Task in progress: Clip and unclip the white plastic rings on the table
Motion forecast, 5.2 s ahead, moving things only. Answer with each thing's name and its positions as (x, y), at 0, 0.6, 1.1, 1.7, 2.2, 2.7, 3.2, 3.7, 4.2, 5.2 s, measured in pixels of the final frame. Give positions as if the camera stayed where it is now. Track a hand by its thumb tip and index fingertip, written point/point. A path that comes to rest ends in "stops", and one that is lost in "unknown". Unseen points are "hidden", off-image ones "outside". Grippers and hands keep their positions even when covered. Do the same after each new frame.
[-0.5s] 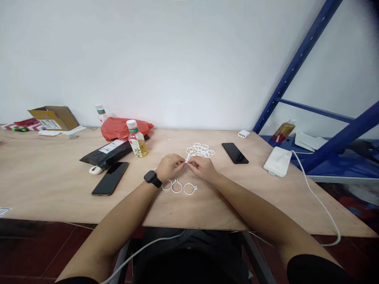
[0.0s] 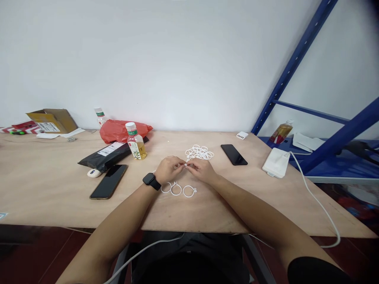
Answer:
white plastic ring: (188, 191) (188, 191) (188, 191) (188, 191) (188, 191) (187, 182) (185, 165) (186, 162) (186, 162) (212, 161)
white plastic ring: hidden (190, 177) (188, 162) (187, 159) (188, 165) (198, 155) hidden hidden hidden hidden
white plastic ring: hidden (156, 174) (156, 174) (156, 174) (156, 174) (156, 174) (156, 174) (156, 174) (156, 174) (179, 165)
left hand: (184, 166)/(186, 165) (194, 185)/(193, 179) (186, 165)/(186, 167) (188, 162)/(189, 161) (187, 162)/(187, 164) (193, 185)/(191, 180) (186, 164)/(187, 163) (185, 162)/(190, 162) (184, 159)/(186, 157) (179, 161)/(178, 163)
right hand: (185, 168)/(185, 165) (213, 150)/(223, 140) (190, 162)/(189, 155) (189, 163)/(185, 161) (189, 162)/(184, 162) (197, 155)/(195, 153) (188, 165)/(184, 163) (188, 163)/(185, 162) (190, 160)/(186, 160) (187, 166)/(183, 162)

